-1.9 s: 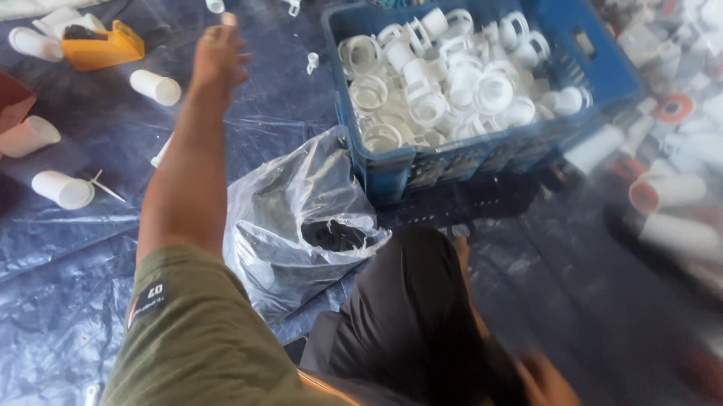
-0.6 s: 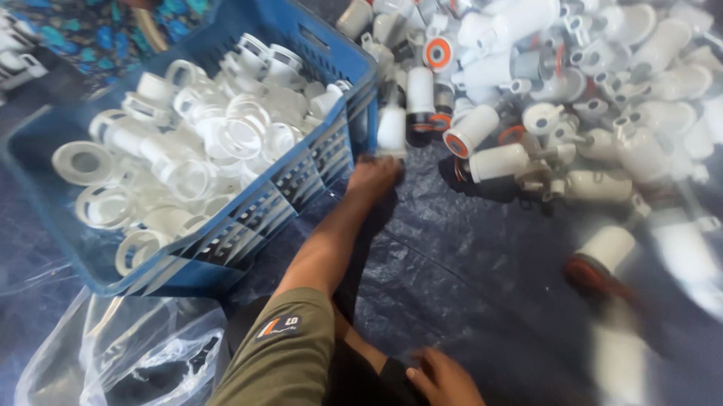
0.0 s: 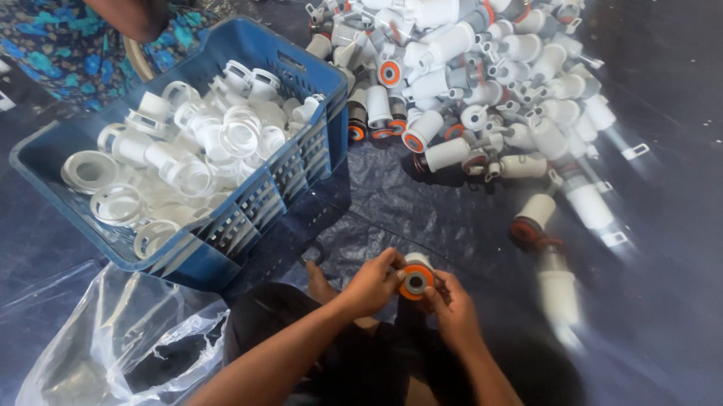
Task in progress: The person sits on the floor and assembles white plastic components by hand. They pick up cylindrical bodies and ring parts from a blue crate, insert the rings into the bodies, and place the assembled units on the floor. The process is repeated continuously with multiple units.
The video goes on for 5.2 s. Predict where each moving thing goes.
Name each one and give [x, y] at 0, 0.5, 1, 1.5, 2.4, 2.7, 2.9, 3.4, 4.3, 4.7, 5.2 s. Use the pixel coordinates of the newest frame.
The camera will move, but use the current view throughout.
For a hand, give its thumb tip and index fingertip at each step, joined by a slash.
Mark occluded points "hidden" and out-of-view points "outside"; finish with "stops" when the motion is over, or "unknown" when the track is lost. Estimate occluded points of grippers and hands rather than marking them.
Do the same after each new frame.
white cylindrical valve body with orange seal: [416, 275] [392, 259] [376, 275] [378, 273] [421, 287] [429, 285] [429, 288] [417, 283] [381, 257] [380, 253] [408, 228]
white slotted ring base with spout: [168, 161] [168, 161] [168, 161] [106, 148] [426, 260] [427, 271] [428, 273] [427, 273] [406, 297] [402, 297] [408, 292]
left hand: [406, 272]/[404, 266] [402, 296]/[404, 274] [271, 185]/[263, 178] [146, 168]/[134, 160] [401, 286]/[407, 283] [404, 299]/[413, 292] [416, 301]/[410, 290] [406, 280]/[400, 259] [397, 292]/[398, 270] [398, 292]/[394, 273] [399, 296]/[404, 270]
right hand: [427, 286]/[430, 270] [408, 293]/[412, 278] [401, 304]/[403, 289] [400, 302]/[400, 287] [426, 285]/[423, 266] [432, 284]/[425, 270] [442, 279]/[431, 271] [441, 279]/[429, 268] [416, 291]/[410, 275] [416, 290]/[413, 274] [419, 287]/[424, 271]

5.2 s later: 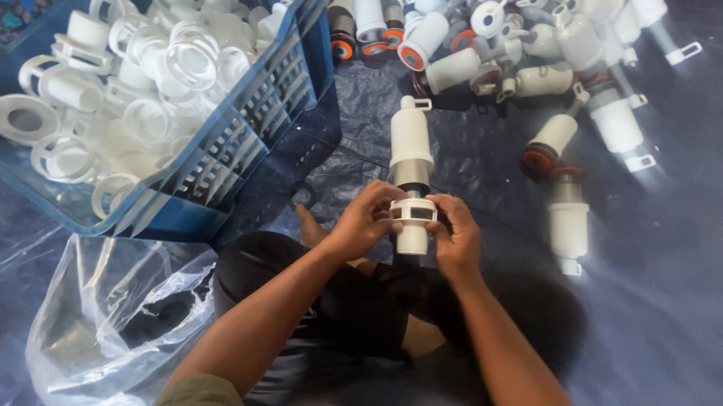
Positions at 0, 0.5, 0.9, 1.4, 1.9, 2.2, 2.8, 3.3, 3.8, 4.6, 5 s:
white cylindrical valve body with orange seal: [411, 152] [410, 159] [398, 185] [398, 183] [394, 183] [390, 181] [403, 177] [403, 179] [403, 172] [395, 167] [428, 210]
white slotted ring base with spout: [413, 223] [414, 229] [411, 238] [408, 238] [407, 242] [406, 241] [411, 217] [411, 235] [412, 224] [411, 203] [423, 190]
left hand: [403, 228]/[409, 199] [411, 233]/[413, 204] [410, 226]/[410, 203] [411, 228]/[403, 209] [410, 226]/[408, 213] [410, 226]/[407, 214] [402, 203]/[397, 187] [415, 225]/[412, 206] [412, 212]/[409, 197] [396, 194]/[396, 184] [400, 180]/[415, 177]
right hand: [426, 217]/[431, 199] [426, 218]/[425, 200] [419, 223]/[420, 204] [414, 222]/[414, 209] [412, 227]/[414, 210] [409, 225]/[413, 211] [427, 210]/[428, 193] [416, 222]/[422, 201] [424, 210]/[430, 192] [420, 206]/[419, 192] [413, 219]/[442, 168]

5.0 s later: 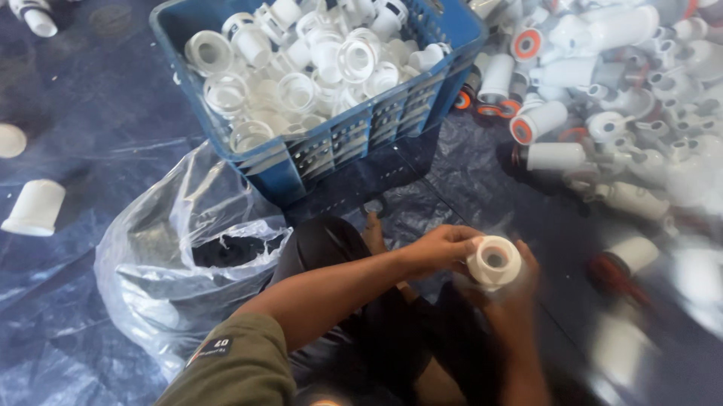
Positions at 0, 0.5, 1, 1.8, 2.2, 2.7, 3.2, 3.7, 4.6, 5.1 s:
white cylindrical valve body with orange seal: [493, 280] [476, 283] [481, 269] [471, 272] [469, 269] [483, 251] [455, 217] [453, 222] [473, 233] [470, 242]
white slotted ring base with spout: [495, 261] [476, 255] [451, 229] [460, 221] [482, 225] [522, 289] [486, 278] [475, 277] [471, 292] [470, 294]
left hand: [479, 243]/[489, 246] [465, 239]/[476, 239] [448, 221]/[459, 224] [460, 223]/[463, 218] [487, 260]/[482, 212] [485, 301]/[510, 235] [467, 227]/[463, 212] [481, 242]/[451, 211] [486, 258]/[493, 235] [492, 268]/[476, 226]
right hand: [478, 281]/[520, 249] [460, 293]/[506, 248] [464, 296]/[501, 264] [450, 278]/[492, 261] [458, 287]/[501, 253] [508, 296]/[535, 284] [467, 285]/[499, 272] [453, 276]/[481, 275] [450, 306]/[453, 293] [440, 297]/[450, 286]

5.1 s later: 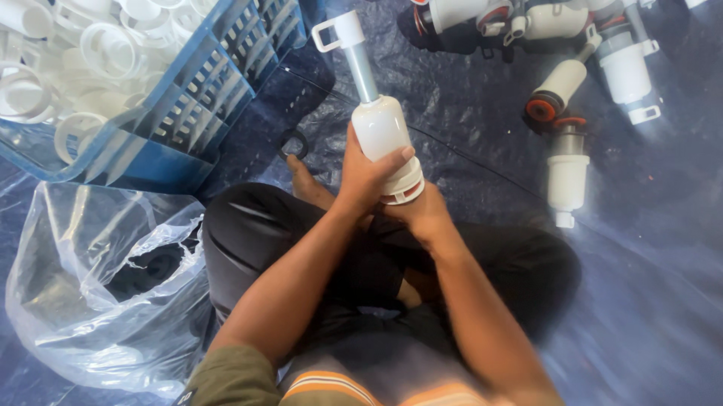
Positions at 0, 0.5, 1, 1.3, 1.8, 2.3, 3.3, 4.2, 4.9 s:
white cylindrical valve body with orange seal: [381, 131] [396, 135] [379, 133] [390, 133] [358, 134] [369, 124] [396, 142] [382, 137] [377, 137]
white slotted ring base with spout: [402, 187] [401, 203] [404, 183] [394, 196] [398, 179] [393, 177] [396, 202] [398, 196] [393, 190]
left hand: [409, 153]/[380, 110] [407, 172]/[419, 127] [409, 150]/[389, 113] [401, 166]/[409, 127] [389, 142]/[356, 120] [394, 149]/[390, 118] [410, 171]/[414, 139] [402, 167]/[412, 144] [403, 152]/[379, 122]
right hand: [377, 203]/[385, 185] [388, 223]/[379, 207] [383, 190]/[401, 168] [377, 216]/[375, 198] [376, 177]/[401, 170] [374, 198]/[376, 184] [383, 225]/[375, 205] [375, 218]/[374, 181] [369, 202]/[370, 198]

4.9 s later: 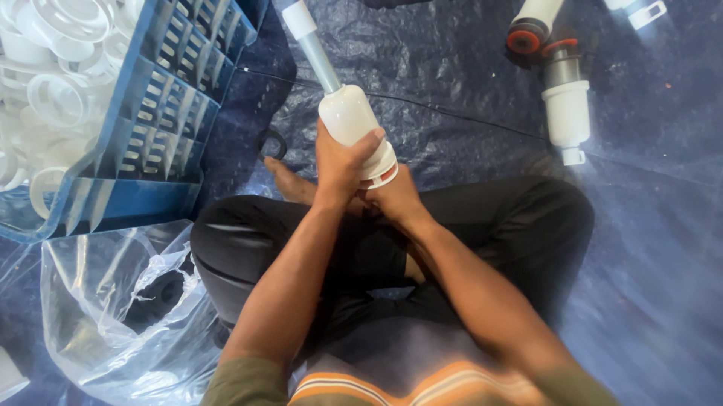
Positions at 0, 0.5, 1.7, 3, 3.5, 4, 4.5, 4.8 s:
white cylindrical valve body with orange seal: [349, 118] [388, 141] [325, 109] [344, 108] [343, 109] [316, 112] [326, 116] [330, 117]
white slotted ring base with spout: [377, 170] [390, 209] [370, 157] [371, 176] [372, 168] [368, 159] [376, 158] [377, 154]
left hand: [375, 130]/[347, 102] [377, 182]/[386, 129] [362, 121]/[327, 101] [361, 145]/[375, 114] [369, 138]/[360, 108] [352, 142]/[354, 109] [376, 146]/[359, 115] [377, 148]/[352, 116]
right hand: [357, 186]/[358, 182] [380, 214]/[371, 207] [345, 166]/[365, 144] [356, 199]/[352, 173] [353, 185]/[356, 173] [345, 172]/[374, 147] [354, 159]/[377, 150] [359, 163]/[378, 150]

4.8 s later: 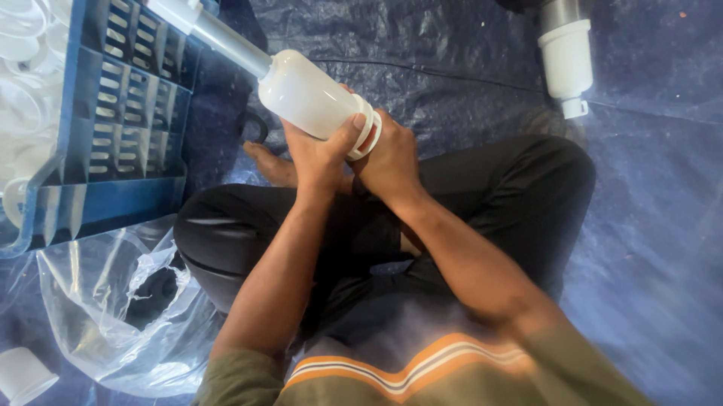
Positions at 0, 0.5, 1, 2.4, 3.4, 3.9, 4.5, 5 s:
white cylindrical valve body with orange seal: [305, 95] [307, 83] [351, 76] [343, 100] [352, 92] [366, 112] [350, 102] [378, 59]
white slotted ring base with spout: [361, 131] [357, 125] [369, 144] [362, 167] [374, 148] [385, 160] [358, 168] [392, 113]
left hand: [358, 124]/[328, 92] [335, 101]/[299, 60] [351, 111]/[340, 58] [348, 116]/[349, 71] [371, 116]/[346, 67] [384, 136]/[369, 80] [355, 117]/[364, 69] [378, 125]/[354, 67]
right hand: [344, 142]/[363, 126] [330, 138]/[355, 106] [346, 170]/[347, 148] [369, 195]/[352, 185] [358, 170]/[361, 155] [369, 167]/[370, 163] [348, 185]/[342, 168] [371, 107]/[379, 118]

